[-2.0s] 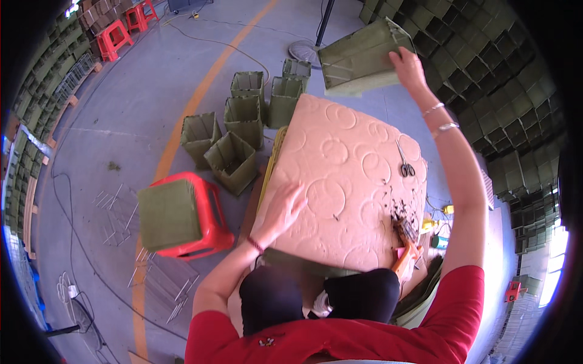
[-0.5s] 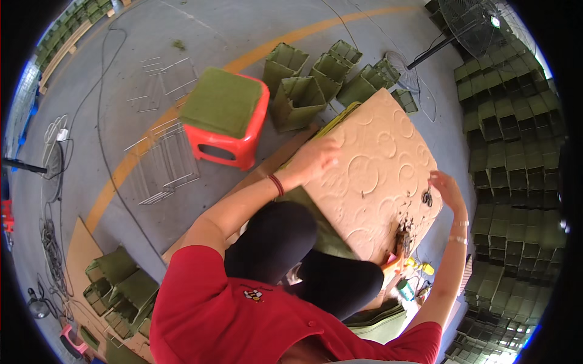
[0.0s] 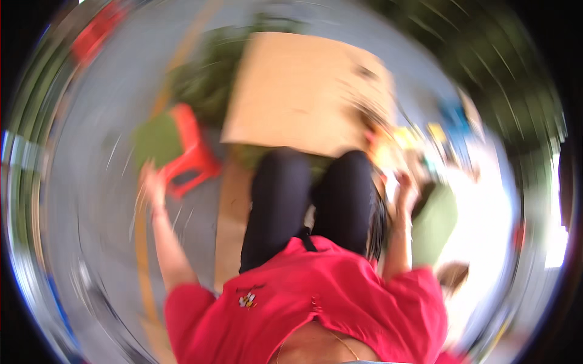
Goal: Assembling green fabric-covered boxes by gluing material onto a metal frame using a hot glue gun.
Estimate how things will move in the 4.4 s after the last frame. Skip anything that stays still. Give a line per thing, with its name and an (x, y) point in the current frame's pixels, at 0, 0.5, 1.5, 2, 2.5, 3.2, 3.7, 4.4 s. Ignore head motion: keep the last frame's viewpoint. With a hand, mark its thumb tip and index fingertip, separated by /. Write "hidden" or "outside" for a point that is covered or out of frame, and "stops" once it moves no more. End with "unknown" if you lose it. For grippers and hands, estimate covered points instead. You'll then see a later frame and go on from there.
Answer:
green fabric sheet: hidden (431, 232) (432, 229) (432, 227) (449, 209) (369, 75) (257, 182) (263, 180)
metal wire box frame: (157, 220) (157, 220) (157, 220) (157, 220) (157, 220) (157, 220) (157, 220) (135, 229)
left hand: (164, 168)/(154, 159) (206, 169)/(202, 163) (223, 181)/(221, 175) (218, 197)/(218, 192) (215, 204)/(215, 200) (149, 168)/(148, 165) (175, 222)/(172, 224) (96, 213)/(95, 223)
right hand: (405, 181)/(403, 175) (398, 244)/(398, 245) (411, 246)/(410, 249) (417, 253)/(416, 252) (470, 217)/(467, 216) (375, 52)/(368, 51) (302, 230)/(303, 233) (295, 236)/(300, 239)

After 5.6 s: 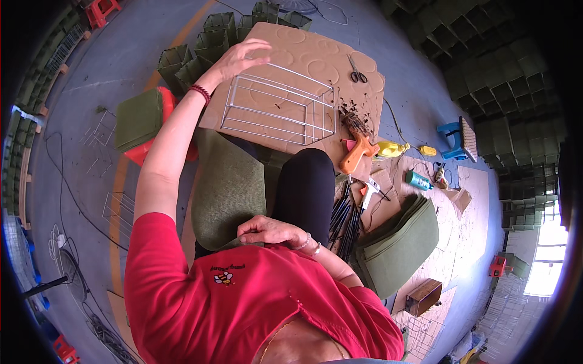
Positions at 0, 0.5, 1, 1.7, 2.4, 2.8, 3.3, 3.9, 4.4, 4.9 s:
green fabric sheet: (228, 189) (226, 192) (239, 198) (252, 51) (292, 64) (327, 9) (299, 55) (295, 76) (291, 68) (286, 65)
left hand: (267, 58)/(264, 54) (254, 57)/(253, 66) (216, 157)/(218, 153) outside (244, 60)/(243, 63) (304, 30)/(304, 11) (248, 24)/(262, 39) (256, 62)/(246, 52) (249, 57)/(250, 61) (238, 56)/(238, 59)
right hand: (242, 241)/(246, 245) (239, 239)/(241, 240) (261, 202)/(256, 199) (299, 54)/(299, 52) (347, 59)/(342, 57) outside (344, 75)/(334, 71) (344, 106)/(343, 110) (337, 93)/(339, 95) (338, 93)/(338, 99)

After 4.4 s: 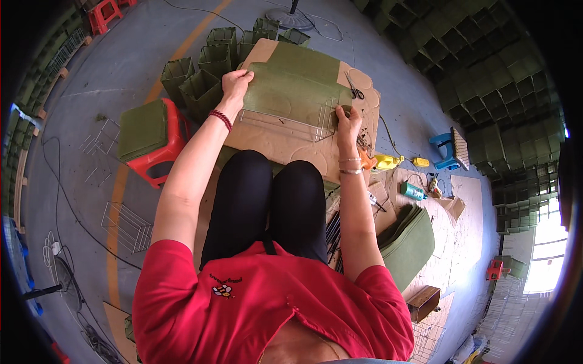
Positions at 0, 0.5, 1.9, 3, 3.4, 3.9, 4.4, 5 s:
green fabric sheet: (293, 85) (289, 82) (295, 99) (294, 100) (295, 99) (293, 100) (296, 99) (297, 96)
left hand: (254, 73)/(254, 77) (244, 72)/(244, 74) (240, 94)/(240, 103) (243, 98)/(241, 102) (237, 106)/(236, 108) (235, 109)/(235, 110) (234, 110)/(233, 109) (296, 136)/(309, 105)
right hand: (336, 108)/(338, 110) (339, 108)/(338, 114) (343, 143)/(338, 147) (337, 145)/(335, 149) (340, 145)/(335, 148) (341, 142)/(338, 147) (335, 145)/(336, 145) (335, 145)/(335, 144)

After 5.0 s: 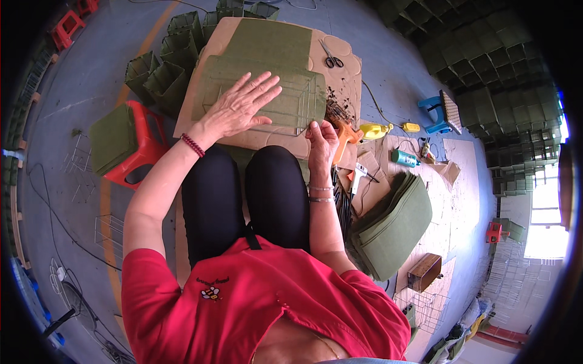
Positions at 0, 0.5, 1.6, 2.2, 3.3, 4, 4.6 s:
green fabric sheet: (266, 75) hidden (268, 72) (265, 58) stops
orange hot glue gun: (345, 133) (345, 133) (355, 129) (337, 155) (290, 139) (288, 137) (294, 137)
right hand: (315, 123)/(316, 122) (337, 124)/(312, 121) (342, 144)/(345, 141) (319, 171)/(323, 152) (284, 160)/(283, 149) (282, 157)/(284, 147) (287, 161)/(288, 152)

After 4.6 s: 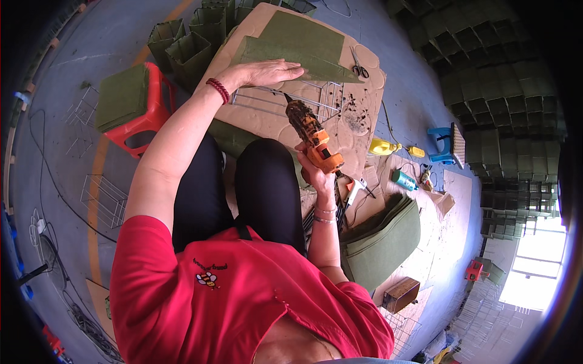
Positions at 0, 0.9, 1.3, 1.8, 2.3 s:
orange hot glue gun: (312, 135) (293, 124) (279, 119) stops
left hand: (306, 74)/(300, 67) (304, 65)/(282, 68) (305, 65)/(287, 70) (311, 68)/(295, 69) (308, 66)/(292, 68)
right hand: (298, 157)/(300, 148) (281, 146)/(283, 139) (271, 141)/(278, 134) stops

